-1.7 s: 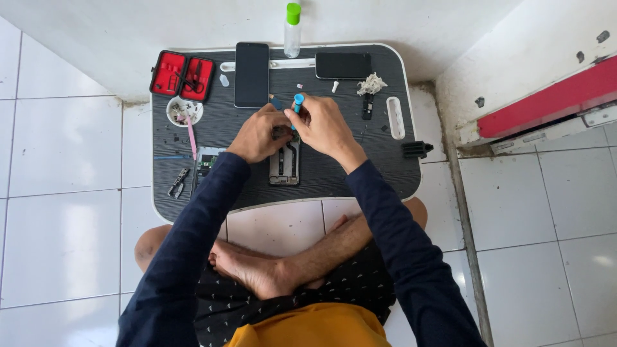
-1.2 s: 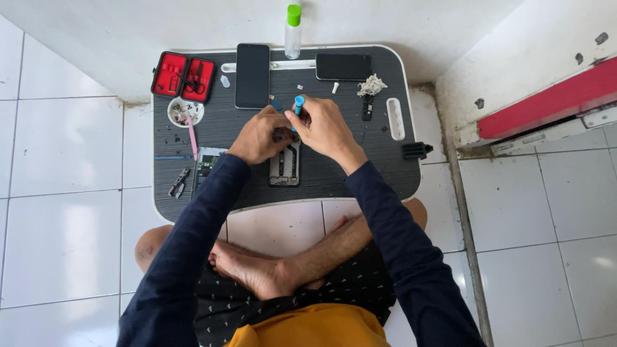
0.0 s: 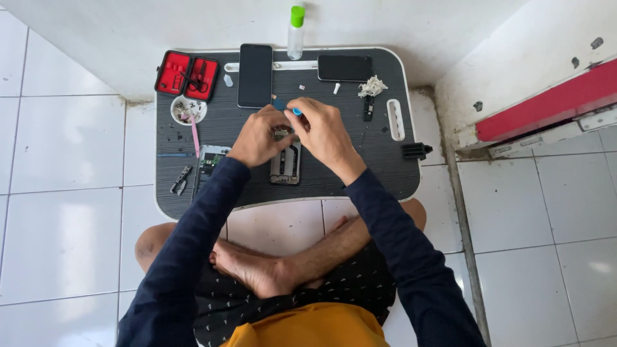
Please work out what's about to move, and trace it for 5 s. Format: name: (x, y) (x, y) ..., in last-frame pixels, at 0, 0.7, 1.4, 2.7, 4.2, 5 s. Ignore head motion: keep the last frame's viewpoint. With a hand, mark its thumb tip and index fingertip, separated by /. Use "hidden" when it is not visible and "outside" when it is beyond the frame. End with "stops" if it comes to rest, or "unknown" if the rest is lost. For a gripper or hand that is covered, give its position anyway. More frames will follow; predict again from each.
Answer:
left hand: (298, 137)/(294, 131) (298, 133)/(291, 131) (308, 133)/(298, 117) (290, 128)/(276, 82) (295, 129)/(275, 80) (300, 139)/(282, 93)
right hand: (290, 112)/(285, 109) (290, 116)/(293, 113) (295, 113)/(297, 110) (283, 116)/(275, 105) (287, 115)/(285, 92) (294, 112)/(285, 99)

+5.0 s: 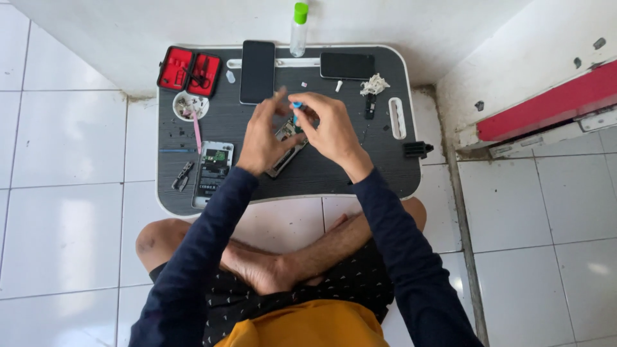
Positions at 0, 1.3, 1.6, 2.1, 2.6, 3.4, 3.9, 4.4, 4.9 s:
opened smartphone with exposed circuit board: (286, 147) (283, 144) (282, 145) (283, 145) (283, 146) (283, 151) (284, 148) (283, 154) (286, 161)
blue precision screwdriver: (296, 114) (308, 119) (298, 126) (301, 124) (340, 115) (314, 122) (323, 129) (321, 131) (319, 136)
left hand: (301, 137)/(284, 90) (292, 160)/(278, 137) (291, 160)/(276, 136) (293, 159)/(278, 136) (289, 166)/(260, 131) (289, 169)/(266, 150) (291, 167)/(265, 149) (290, 158)/(267, 142) (281, 136)/(286, 138)
right hand: (295, 109)/(286, 97) (298, 118)/(304, 119) (297, 131)/(295, 130) (294, 125)/(299, 128) (340, 101)/(338, 110) (307, 126)/(309, 126) (309, 127)/(307, 122) (308, 129)/(306, 126) (303, 132)/(299, 128)

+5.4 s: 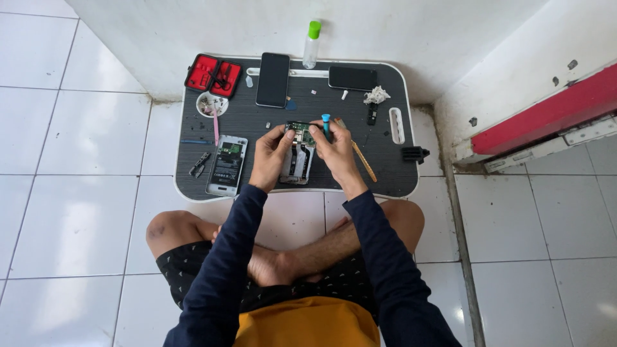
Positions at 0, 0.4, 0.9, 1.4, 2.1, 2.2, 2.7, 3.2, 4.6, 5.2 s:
opened smartphone with exposed circuit board: (297, 152) (298, 154) (298, 158) (298, 173) (291, 170) (290, 171) (292, 179) (275, 225) (285, 223) (287, 224)
blue precision screwdriver: (327, 128) (328, 130) (327, 132) (328, 146) (309, 125) (309, 126) (306, 129) (306, 136) stops
black phone battery: (227, 170) (227, 170) (227, 170) (227, 170) (227, 170) (227, 170) (227, 170) (226, 168) (262, 135) (226, 164)
left hand: (294, 129)/(302, 129) (294, 130)/(302, 129) (299, 137)/(304, 143) (296, 148)/(303, 157) (287, 148)/(294, 156) (288, 147)/(295, 156) (287, 158)/(293, 164) (263, 202)/(273, 204) (276, 194)/(285, 203) (278, 197)/(287, 205)
right hand: (311, 129)/(309, 124) (310, 132)/(309, 124) (309, 134)/(309, 129) (326, 130)/(317, 142) (301, 127)/(315, 128) (301, 127)/(314, 128) (302, 126)/(315, 122) (230, 181)/(229, 151) (260, 151)/(280, 112) (231, 181)/(237, 141)

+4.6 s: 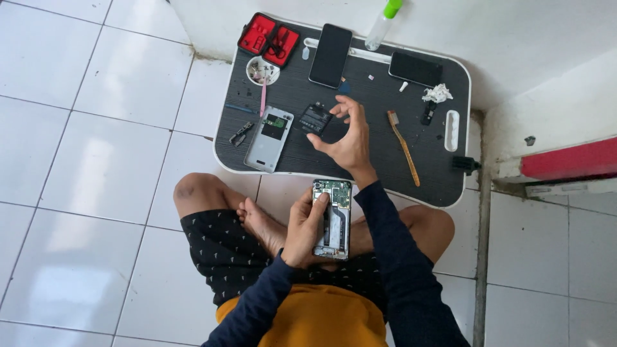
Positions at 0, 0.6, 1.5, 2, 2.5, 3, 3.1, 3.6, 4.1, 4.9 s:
opened smartphone with exposed circuit board: (331, 219) (333, 220) (344, 225) (343, 223) (343, 214) (336, 189) (337, 187) (343, 176) (330, 153) (296, 151)
black phone battery: (315, 119) (272, 142) stops
left hand: (327, 188)/(334, 198) (329, 191)/(336, 200) (344, 195)/(347, 208) (341, 191)/(344, 204) (338, 186)/(344, 193) (330, 169)/(322, 163) (330, 167)/(333, 165) (349, 167)/(356, 160) (333, 145)/(340, 138) (297, 141)/(290, 130)
right hand: (309, 135)/(339, 97) (272, 159)/(287, 120) (272, 163)/(283, 123) (271, 161)/(284, 123) (337, 156)/(344, 138) (362, 197)/(353, 206) (354, 201)/(349, 206) (350, 188)/(347, 194) (375, 145)/(376, 143) (366, 121)/(364, 124)

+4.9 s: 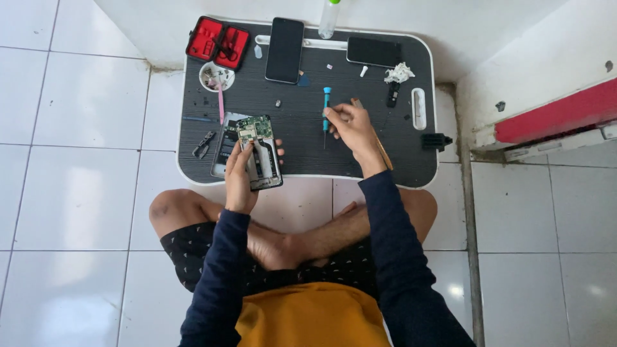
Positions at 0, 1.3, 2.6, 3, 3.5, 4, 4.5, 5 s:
opened smartphone with exposed circuit board: (259, 152) (274, 137) (281, 129) (280, 129) (280, 130) (280, 129) (280, 130) (283, 135)
blue precision screwdriver: (326, 113) (342, 117) (339, 118) (339, 119) (339, 120) (339, 120) (337, 118) (325, 109)
left hand: (256, 142)/(251, 132) (253, 123)/(274, 115) (244, 118)/(277, 109) (244, 117)/(277, 106) (243, 115)/(275, 108) (244, 114)/(275, 108) (245, 112)/(274, 108) (263, 114)/(279, 115)
right hand: (327, 111)/(327, 114) (342, 116)/(345, 115) (343, 114)/(344, 115) (342, 115)/(342, 116) (342, 116)/(343, 116) (342, 116)/(342, 117) (335, 116)/(337, 110) (323, 110)/(333, 103)

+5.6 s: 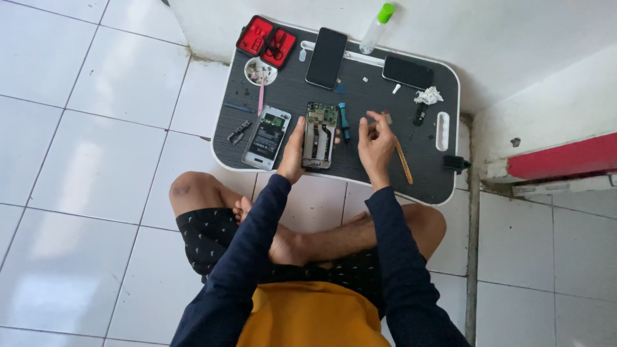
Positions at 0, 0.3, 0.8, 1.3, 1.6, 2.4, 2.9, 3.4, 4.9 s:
opened smartphone with exposed circuit board: (319, 135) (319, 135) (317, 128) (313, 126) (313, 126) (314, 145) (299, 131) (292, 134) (320, 113)
small green circuit board: (275, 120) (275, 120) (269, 120) (264, 120) (265, 123) (268, 116) (365, 134) (341, 143) hidden
left hand: (308, 112)/(319, 117) (309, 111)/(317, 118) (306, 115)/(305, 118) (302, 114)/(302, 118) (298, 116)/(298, 121) (298, 120)/(299, 123) (280, 111)/(297, 109) (269, 115)/(281, 110) (292, 93)/(318, 91)
right hand: (365, 120)/(366, 115) (355, 110)/(358, 99) (257, 108)/(265, 115) (257, 118)/(272, 120) (262, 125)/(264, 118) (266, 120)/(264, 113) (357, 131)/(353, 127) (335, 137)/(337, 137) (374, 131)/(377, 129)

